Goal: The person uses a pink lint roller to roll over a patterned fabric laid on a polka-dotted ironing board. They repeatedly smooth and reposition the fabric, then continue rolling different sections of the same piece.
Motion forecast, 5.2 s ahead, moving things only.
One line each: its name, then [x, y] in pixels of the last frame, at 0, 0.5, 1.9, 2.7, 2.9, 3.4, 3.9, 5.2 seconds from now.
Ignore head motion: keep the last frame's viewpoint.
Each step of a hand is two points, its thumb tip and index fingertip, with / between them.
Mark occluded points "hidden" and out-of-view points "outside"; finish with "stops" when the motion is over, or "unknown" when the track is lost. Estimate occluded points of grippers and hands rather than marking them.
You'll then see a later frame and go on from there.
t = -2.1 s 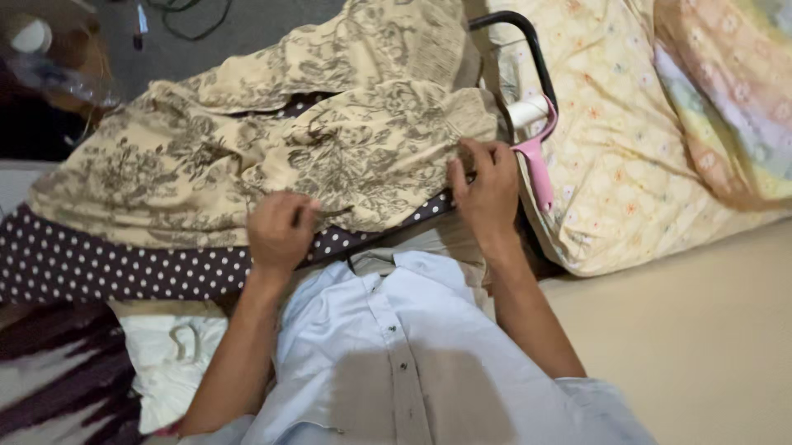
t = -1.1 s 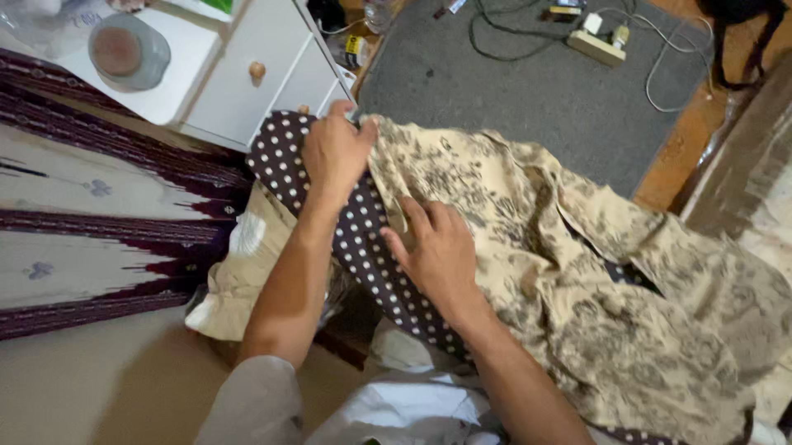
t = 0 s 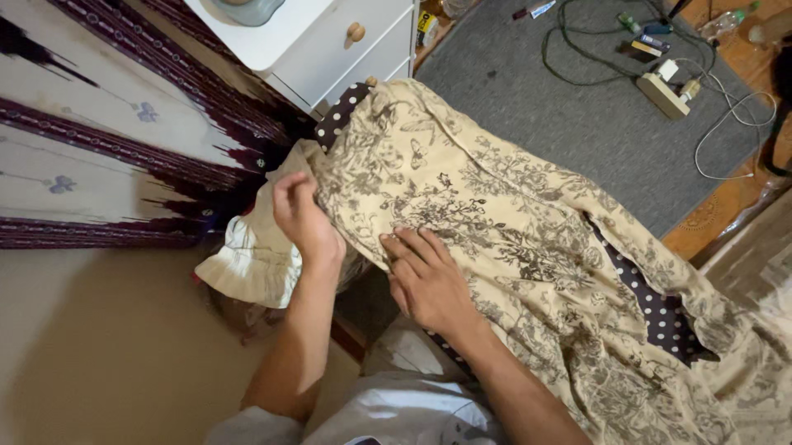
beige floral patterned garment: [532, 266] [536, 267] [531, 270] [585, 290] [604, 281] [627, 286] [617, 288] [648, 316]
left hand: [307, 183]/[302, 179] [369, 153]/[361, 165] [362, 193]/[335, 175] [667, 288]/[677, 274] [696, 281]/[705, 262] [718, 257]/[720, 236] [665, 287]/[655, 272] [724, 329]/[750, 326]
right hand: [394, 276]/[395, 264] [399, 269]/[394, 240] [498, 277]/[501, 267] [763, 389]/[776, 394] outside outside outside [749, 347]/[757, 328]

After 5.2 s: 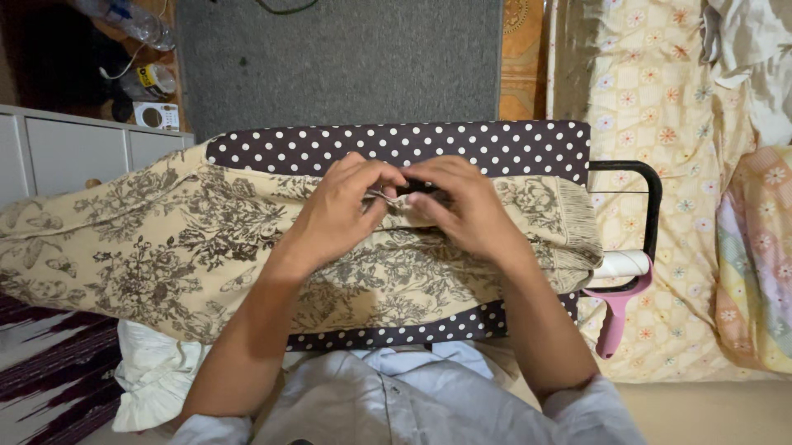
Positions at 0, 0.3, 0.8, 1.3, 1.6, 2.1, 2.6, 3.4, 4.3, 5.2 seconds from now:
left hand: [386, 200]/[397, 182] [373, 195]/[382, 183] [366, 186]/[370, 177] [393, 198]/[371, 192] [426, 209]/[407, 196] [469, 216]/[466, 206] [475, 222]/[489, 217] [470, 199]/[477, 186] [473, 187]/[476, 174] [429, 156]/[422, 148]
right hand: [415, 197]/[409, 175] [427, 207]/[428, 202] [460, 199]/[452, 180] [482, 212]/[496, 170] [514, 218]/[529, 213] [532, 227]/[541, 225] [500, 225]/[512, 191] [509, 200]/[510, 186] [516, 205]/[505, 193] [547, 180]/[552, 163]

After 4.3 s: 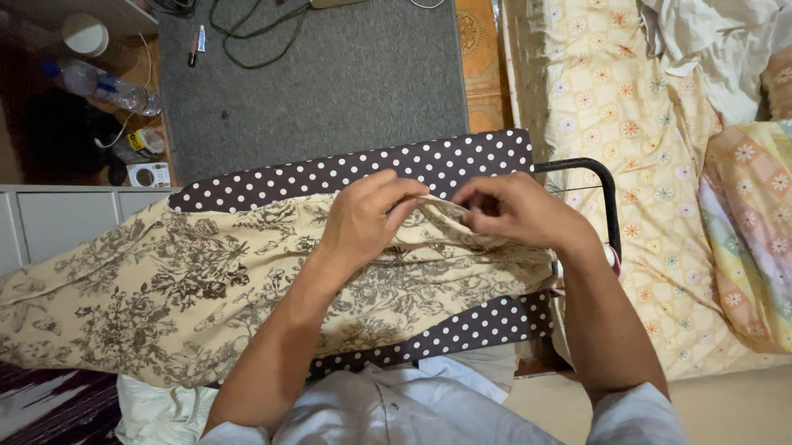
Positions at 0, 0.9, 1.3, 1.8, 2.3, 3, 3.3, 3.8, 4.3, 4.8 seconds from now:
beige floral patterned garment: [272, 284] [279, 279] [280, 277] [285, 276] [278, 272] [280, 258] [271, 278] [277, 273] [272, 287] [268, 283]
left hand: [421, 203]/[421, 191] [382, 179]/[375, 173] [392, 182]/[379, 176] [368, 195]/[354, 184] [295, 218]/[275, 222] [367, 289]/[348, 284] [359, 334]/[358, 321] [318, 333]/[313, 327] [318, 351]/[318, 339] [326, 355]/[319, 343]
right hand: [469, 215]/[459, 206] [499, 189]/[504, 172] [503, 169]/[515, 166] [534, 135]/[547, 133] [555, 139]/[549, 133] [532, 227]/[529, 209] [516, 299]/[547, 272] [522, 316]/[531, 309] [509, 320]/[524, 308] [486, 345]/[492, 309]

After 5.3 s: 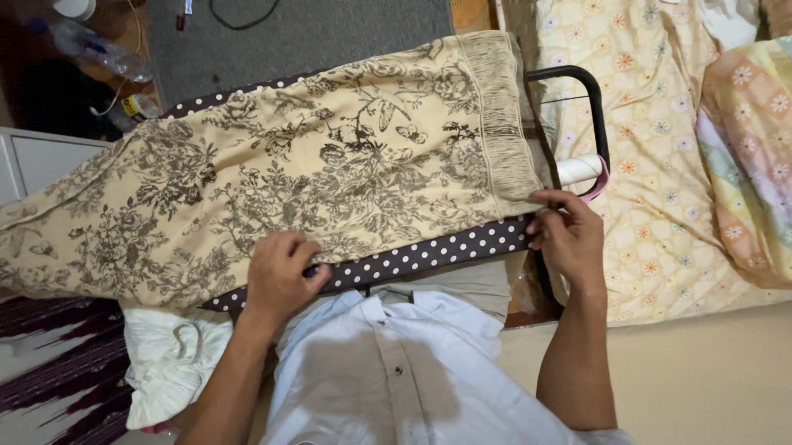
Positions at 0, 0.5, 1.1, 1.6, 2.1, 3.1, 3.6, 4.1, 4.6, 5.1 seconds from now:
beige floral patterned garment: [272, 179] [262, 151] [241, 83] [224, 26] [220, 4] [245, 128] [268, 166] [263, 172] [183, 213] [163, 212]
left hand: [324, 265]/[315, 249] [250, 233]/[242, 217] [212, 143]/[215, 102] [180, 60]/[173, 20] [161, 40]/[155, 23] [199, 217]/[226, 189] [230, 260]/[252, 238] [245, 266]/[259, 246] [152, 284]/[143, 290] [49, 279]/[63, 288]
right hand: [543, 211]/[535, 194] [535, 171]/[530, 157] [474, 53]/[478, 43] outside outside [535, 139]/[531, 134] [559, 207]/[553, 201] [557, 208]/[553, 197] [248, 231]/[232, 216] [67, 288]/[41, 271]

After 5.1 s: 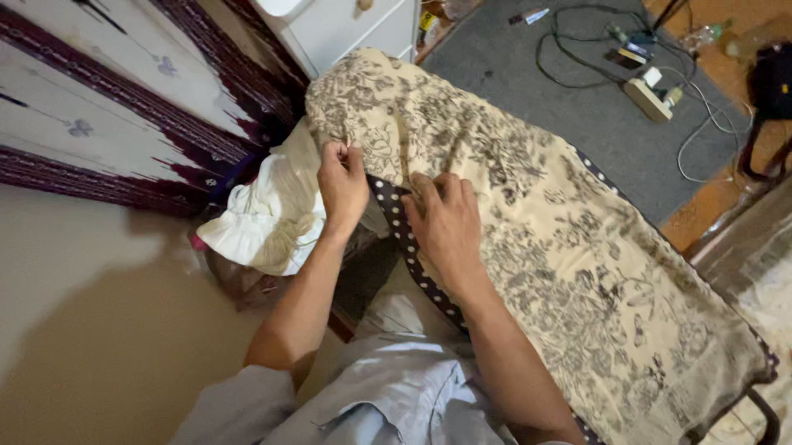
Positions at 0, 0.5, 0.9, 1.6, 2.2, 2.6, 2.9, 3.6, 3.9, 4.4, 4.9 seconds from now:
beige floral patterned garment: [514, 229] [491, 210] [505, 214] [502, 214] [535, 246] [580, 289] [572, 287] stops
pink lint roller: outside outside outside outside outside outside outside [649, 436] outside [625, 432] [633, 433]
left hand: [356, 144]/[348, 154] [285, 118]/[288, 125] [341, 134]/[314, 132] [321, 132]/[292, 124] [546, 340]/[572, 294] [567, 399]/[600, 353] outside outside outside [620, 431]/[656, 413] [594, 421]/[625, 387]
right hand: [408, 198]/[418, 176] [379, 218]/[375, 196] [372, 220]/[367, 203] [423, 227]/[426, 213] [597, 369]/[635, 352] outside outside outside outside outside outside

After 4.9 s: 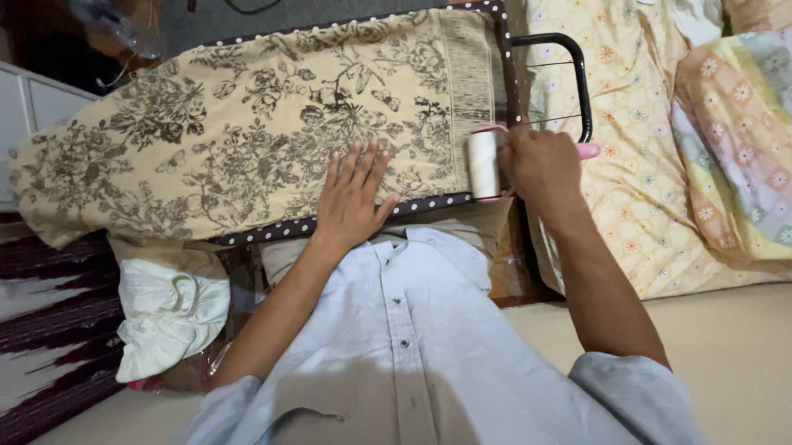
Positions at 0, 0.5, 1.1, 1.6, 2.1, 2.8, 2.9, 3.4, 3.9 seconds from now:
pink lint roller: [500, 161] [486, 164] [440, 173] [504, 164] [463, 168] [481, 170] [501, 171] [485, 177] [476, 174]
left hand: [397, 196]/[384, 152] [397, 197]/[376, 148] [367, 185]/[368, 149] [336, 188]/[328, 164] [344, 176]/[332, 144] [432, 171]/[439, 145] [437, 178]/[439, 147] [425, 184]/[423, 150] [331, 195]/[308, 155]
right hand: [507, 141]/[517, 136] [488, 145]/[495, 143] [439, 157]/[449, 151] [505, 146]/[513, 145] [461, 151]/[470, 149] [487, 152]/[495, 145] [507, 151]/[515, 146] [495, 159]/[504, 158] [476, 152]/[489, 153]

